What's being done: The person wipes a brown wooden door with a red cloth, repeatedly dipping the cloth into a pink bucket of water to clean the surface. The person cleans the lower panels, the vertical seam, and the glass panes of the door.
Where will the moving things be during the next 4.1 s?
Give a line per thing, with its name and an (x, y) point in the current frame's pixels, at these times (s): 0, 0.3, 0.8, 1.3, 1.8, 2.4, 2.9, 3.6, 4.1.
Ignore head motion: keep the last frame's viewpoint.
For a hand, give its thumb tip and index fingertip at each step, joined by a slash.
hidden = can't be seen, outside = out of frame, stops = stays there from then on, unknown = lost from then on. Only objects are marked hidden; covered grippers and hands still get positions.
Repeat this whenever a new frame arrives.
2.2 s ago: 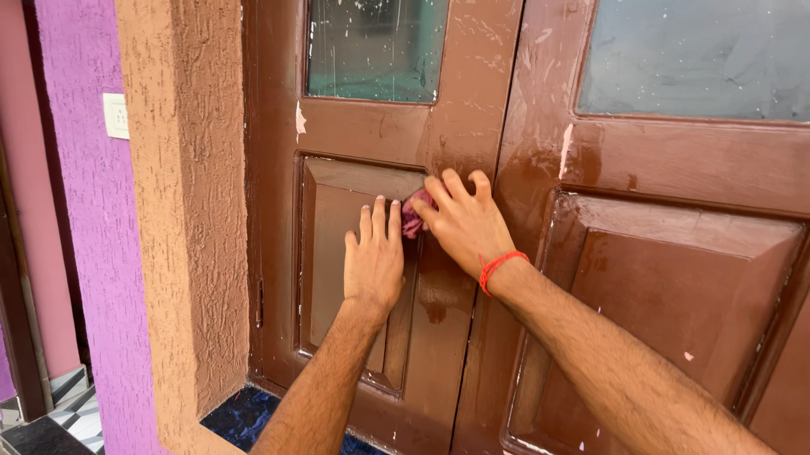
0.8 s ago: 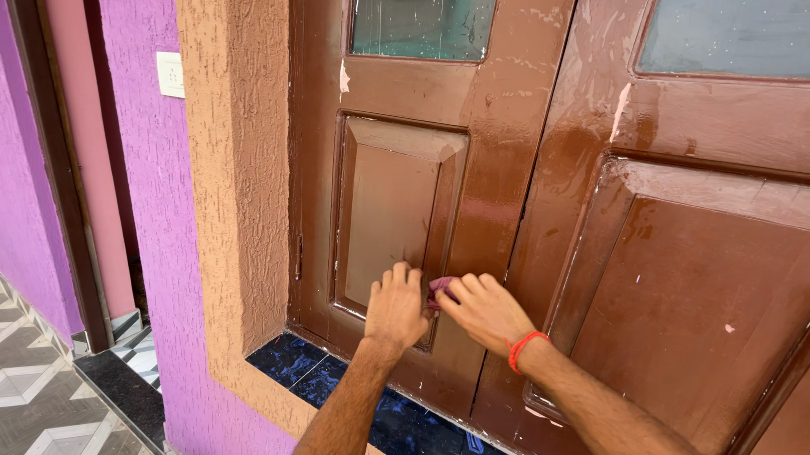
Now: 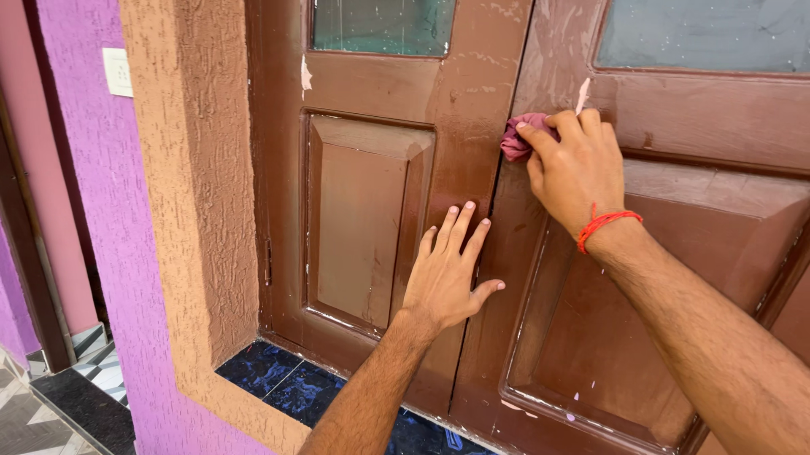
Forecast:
red cloth: (524, 135) (502, 221) (504, 232) (483, 295) (480, 300) (508, 256) (470, 277) (460, 368) (461, 351)
left hand: (502, 284)/(481, 220) (503, 287)/(478, 225) (492, 319)/(474, 251) (472, 334)/(466, 284) (468, 342)/(461, 307) (469, 329)/(445, 331) (450, 349)/(429, 355) (446, 363)/(424, 312) (444, 373)/(404, 327)
right hand: (535, 150)/(523, 127) (512, 245)/(505, 222) (513, 251)/(503, 226) (494, 312)/(487, 289) (492, 326)/(483, 302) (513, 276)/(514, 244) (471, 297)/(475, 270) (469, 394)/(462, 360) (472, 374)/(464, 346)

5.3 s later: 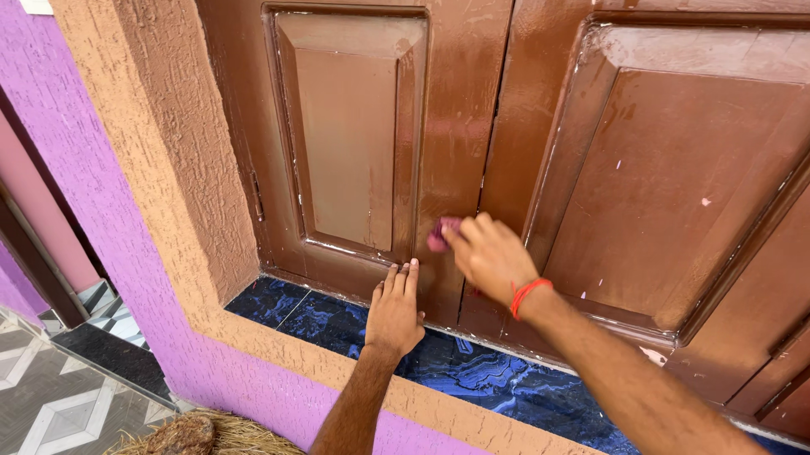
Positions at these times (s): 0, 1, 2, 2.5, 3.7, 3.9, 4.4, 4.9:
red cloth: (443, 234) (425, 297) (418, 294) (427, 258) (445, 290) (457, 330) (504, 335) (586, 340)
left hand: (420, 313)/(411, 260) (408, 315)/(411, 271) (405, 317)/(407, 271) (405, 318)/(404, 270) (414, 323)/(413, 273) (424, 326)/(423, 276) (479, 339)/(478, 318) (507, 341)/(505, 317)
right hand: (460, 255)/(448, 229) (444, 317)/(431, 294) (436, 317)/(422, 292) (440, 278)/(431, 254) (466, 307)/(447, 284) (477, 345)/(458, 323) (524, 354)/(507, 329) (578, 361)/(592, 331)

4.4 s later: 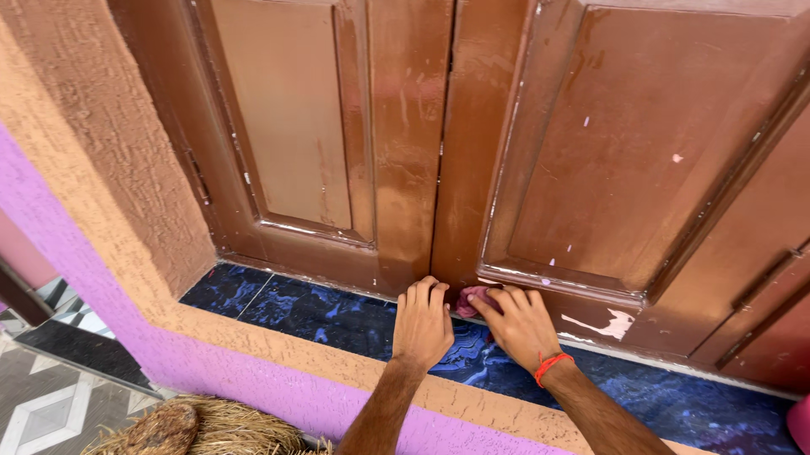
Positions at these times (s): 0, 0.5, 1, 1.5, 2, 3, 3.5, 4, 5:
red cloth: (472, 301) (554, 300) (561, 301) (558, 303) (506, 290) (572, 340) (640, 347) (710, 374) (529, 346)
left hand: (447, 307)/(445, 285) (476, 307)/(472, 283) (476, 311)/(474, 287) (472, 316)/(475, 280) (474, 319)/(477, 283) (541, 344)/(557, 306) (538, 346)/(554, 310) (586, 357)/(594, 325) (489, 335)/(479, 307)
right hand: (493, 319)/(475, 295) (546, 322)/(560, 291) (564, 324)/(578, 297) (548, 316)/(583, 294) (504, 310)/(522, 279) (579, 364)/(572, 337) (623, 347)/(659, 342) (705, 371)/(731, 376) (537, 369)/(525, 341)

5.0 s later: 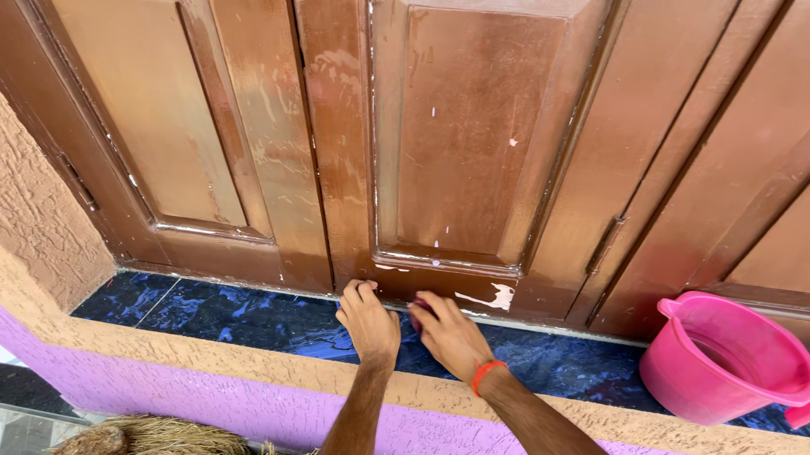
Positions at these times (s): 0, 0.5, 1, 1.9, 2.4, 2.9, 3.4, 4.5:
red cloth: (418, 313) (485, 320) (554, 329) (325, 289) (346, 250) (372, 267) (447, 271) (505, 309)
left hand: (386, 309)/(373, 284) (404, 314)/(402, 288) (381, 311)/(375, 285) (318, 296)/(308, 276) (321, 296)/(315, 273) (327, 299)/(321, 276) (408, 291)/(401, 263) (479, 319)/(486, 278)
right hand: (426, 334)/(413, 309) (491, 342)/(482, 324) (539, 341)/(546, 322) (328, 289)/(327, 273) (344, 272)/(333, 256) (375, 286)/(367, 274) (444, 298)/(437, 266) (507, 334)/(515, 306)

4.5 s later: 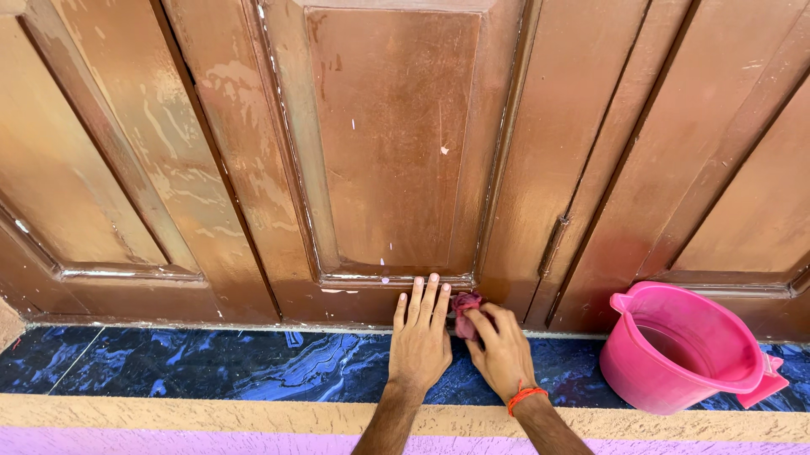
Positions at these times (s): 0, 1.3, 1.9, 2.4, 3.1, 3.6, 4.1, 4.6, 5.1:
red cloth: (467, 315) (530, 308) (554, 313) (519, 315) (668, 308) (658, 343) (659, 339) (497, 320) (487, 303)
small pink bucket with spout and handle: (678, 349) (678, 349) (678, 349) (678, 349) (678, 349) (712, 350) (597, 350) (465, 332) (429, 333)
left hand: (441, 329)/(443, 285) (441, 330)/(444, 288) (443, 331)/(447, 289) (444, 329)/(446, 287) (623, 407)/(581, 339) (712, 379)/(671, 334) (633, 416)/(553, 322) (494, 389)/(423, 307) (460, 390)/(396, 362)
right hand: (472, 339)/(477, 310) (516, 316)/(545, 301) (527, 321)/(554, 305) (507, 329)/(524, 307) (649, 314)/(682, 291) (654, 363)/(675, 331) (653, 357)/(672, 330) (491, 336)/(503, 309) (484, 319)/(506, 297)

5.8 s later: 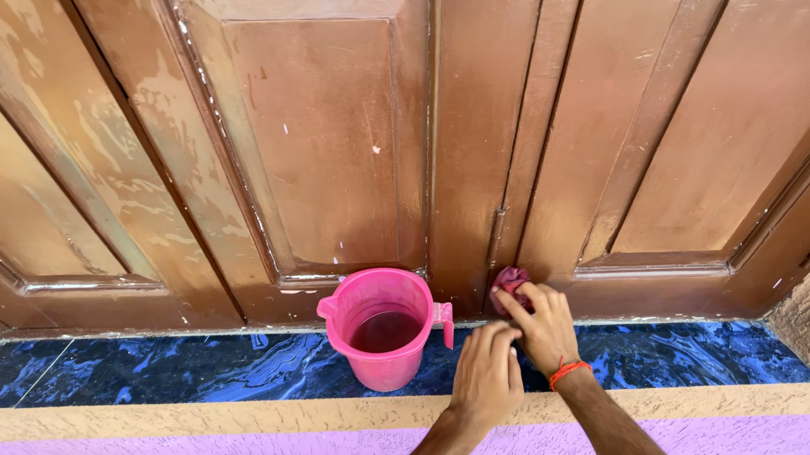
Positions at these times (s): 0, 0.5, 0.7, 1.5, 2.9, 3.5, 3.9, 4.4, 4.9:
red cloth: (510, 288) (572, 291) (597, 293) (590, 300) (546, 303) (640, 298) (530, 312) (622, 303) (577, 306)
left hand: (511, 352)/(514, 332) (519, 319)/(508, 284) (522, 324)/(513, 286) (518, 325)/(515, 291) (519, 329)/(520, 297) (518, 331)/(523, 294) (517, 331)/(518, 301) (540, 333)/(528, 305) (569, 339)/(568, 317)
right hand: (516, 320)/(498, 292) (561, 312)/(569, 284) (570, 303)/(589, 282) (574, 304)/(617, 287) (537, 321)/(551, 286) (632, 293)/(663, 283) (541, 330)/(538, 311) (615, 300)/(635, 285) (570, 332)/(567, 307)

